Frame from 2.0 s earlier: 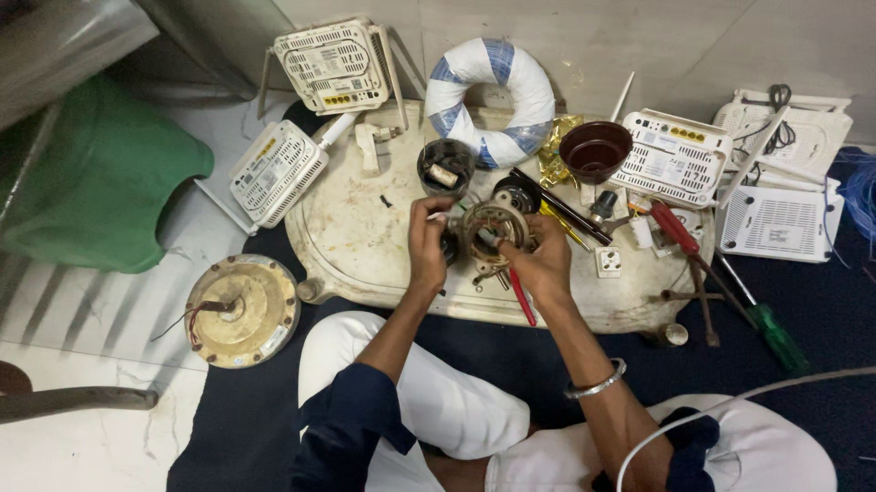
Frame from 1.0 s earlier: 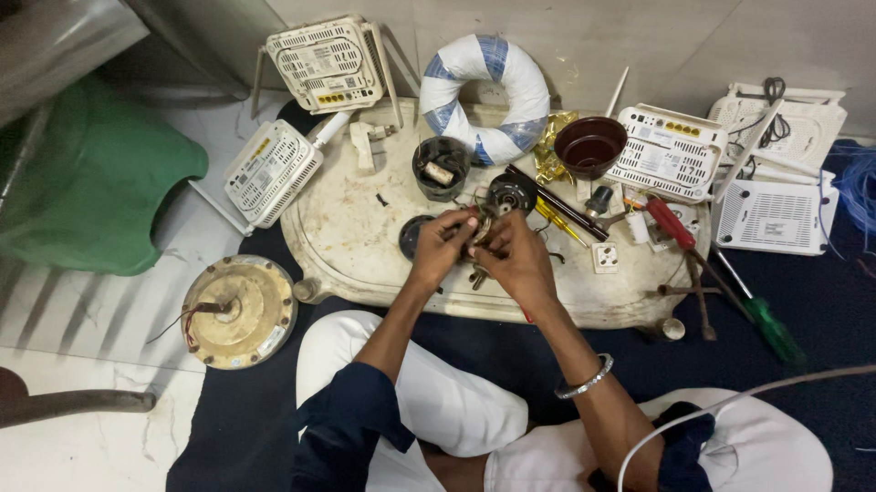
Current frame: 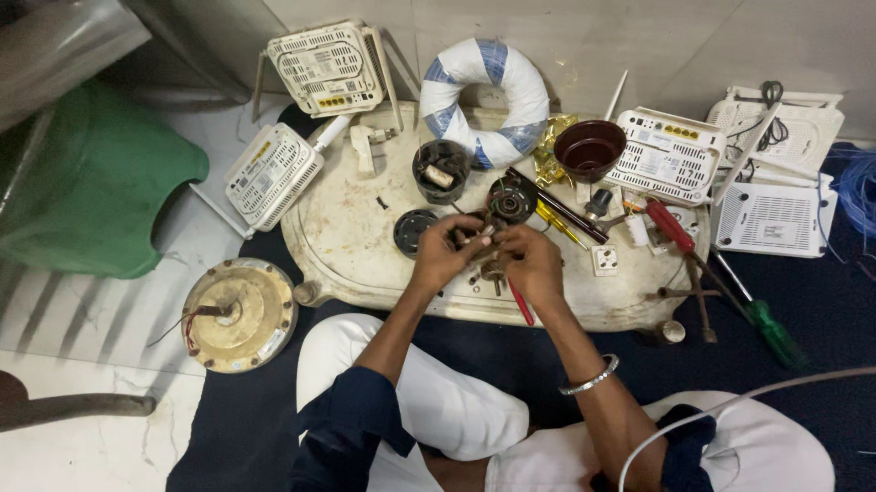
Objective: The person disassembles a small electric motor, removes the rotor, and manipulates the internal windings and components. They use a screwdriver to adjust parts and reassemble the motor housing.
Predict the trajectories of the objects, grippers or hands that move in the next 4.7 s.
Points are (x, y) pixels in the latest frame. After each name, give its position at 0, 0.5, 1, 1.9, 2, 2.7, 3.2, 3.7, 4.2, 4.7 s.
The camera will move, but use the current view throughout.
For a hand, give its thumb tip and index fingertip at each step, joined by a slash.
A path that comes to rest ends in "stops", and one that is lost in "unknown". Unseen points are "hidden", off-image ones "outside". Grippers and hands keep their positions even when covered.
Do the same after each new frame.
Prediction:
left hand: (488, 241)/(481, 224) (489, 247)/(488, 228) (489, 247)/(484, 234) (490, 245)/(482, 230) (489, 243)/(485, 228) (484, 240)/(487, 233) (480, 248)/(496, 247) (486, 238)/(475, 225) (473, 226)/(475, 229) (475, 232)/(474, 228)
right hand: (502, 252)/(499, 236) (498, 244)/(499, 222) (496, 236)/(496, 223) (493, 237)/(492, 228) (495, 237)/(496, 227) (500, 234)/(499, 215) (500, 226)/(519, 210) (520, 219)/(513, 217) (524, 213)/(518, 217) (511, 224)/(508, 217)

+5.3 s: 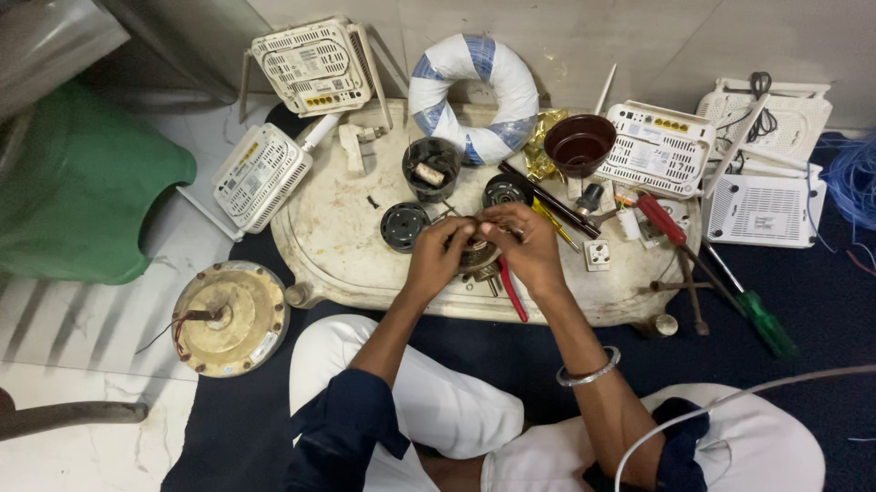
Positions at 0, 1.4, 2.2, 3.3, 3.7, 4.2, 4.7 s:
round motor stator with copper windings: (476, 249) (474, 247) (474, 246) (474, 239) (475, 230) (483, 226) (502, 215)
left hand: (475, 226)/(478, 220) (475, 235)/(470, 226) (472, 227)/(462, 198) (450, 220)/(452, 204) (440, 208)/(447, 197) (443, 210)/(437, 195) (480, 248)/(471, 223)
right hand: (482, 229)/(483, 215) (484, 238)/(492, 220) (485, 240)/(496, 213) (459, 260)/(487, 215) (469, 245)/(496, 210) (500, 220)/(499, 207) (536, 205)/(512, 204)

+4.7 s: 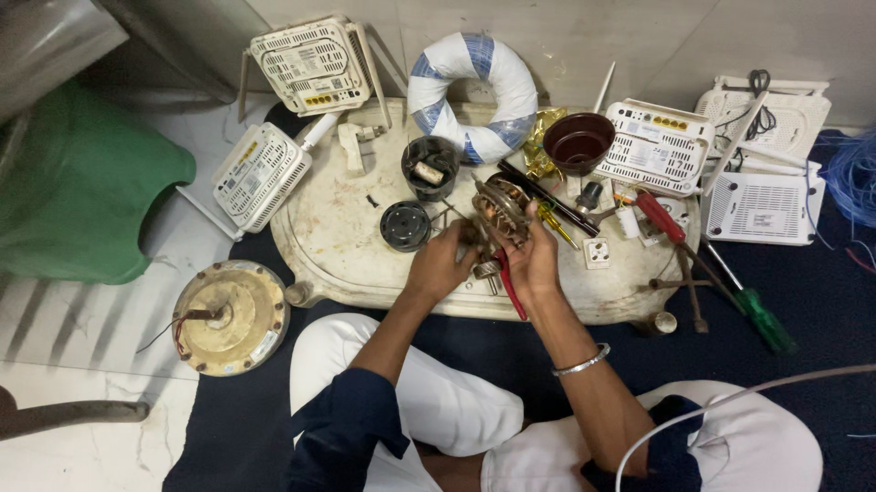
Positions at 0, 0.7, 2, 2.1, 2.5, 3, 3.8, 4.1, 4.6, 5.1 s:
round motor stator with copper windings: (501, 215) (508, 213) (486, 229) (486, 227) (483, 231) (479, 242) stops
metal rotor with shaft: (486, 269) (467, 239) (448, 223) (450, 224) (450, 225) (456, 228) (470, 219) (478, 215) (466, 226) (465, 227)
left hand: (479, 248)/(470, 222) (468, 230)/(466, 239) (429, 208)/(442, 204) (429, 208)/(442, 204) (429, 211)/(442, 207) (437, 214)/(447, 206) (434, 207)/(444, 194) (440, 211)/(451, 200) (447, 217)/(453, 218) (437, 213)/(456, 198)
right hand: (535, 204)/(510, 203) (547, 208)/(516, 204) (475, 253)/(498, 207) (480, 251)/(504, 209) (458, 237)/(481, 203) (446, 255)/(467, 216) (466, 233)/(480, 201) (492, 216)/(487, 192) (455, 242)/(466, 212) (455, 245)/(467, 213)

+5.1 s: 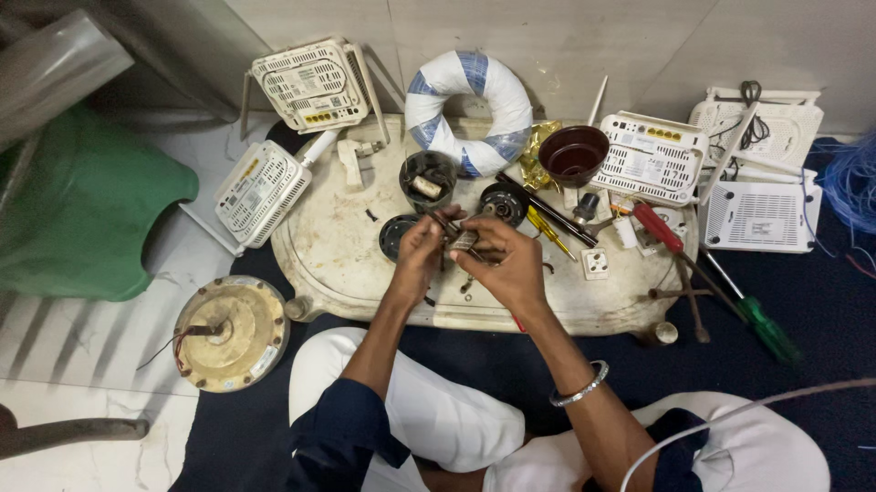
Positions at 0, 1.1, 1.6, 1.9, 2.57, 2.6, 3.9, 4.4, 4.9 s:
metal rotor with shaft: (463, 239) (460, 236) (465, 241) (458, 240) (474, 234) (474, 234) (485, 222) (477, 231) (474, 234)
black round motor end cover: (401, 238) (401, 238) (401, 238) (401, 238) (406, 235) (406, 235) (442, 226) (451, 224) (454, 225)
left hand: (436, 226)/(455, 211) (405, 213)/(433, 206) (423, 222)/(426, 222) (425, 217)/(433, 215) (433, 253)/(404, 213) (433, 254)/(402, 213) (407, 212)/(451, 207) (419, 213)/(457, 211) (420, 215)/(454, 210)
right hand: (453, 257)/(464, 226) (462, 247)/(471, 222) (483, 233)/(469, 216) (464, 247)/(460, 222) (466, 242)/(472, 218) (466, 242)/(472, 218) (479, 231)/(484, 201) (461, 252)/(476, 207) (459, 256)/(474, 214)

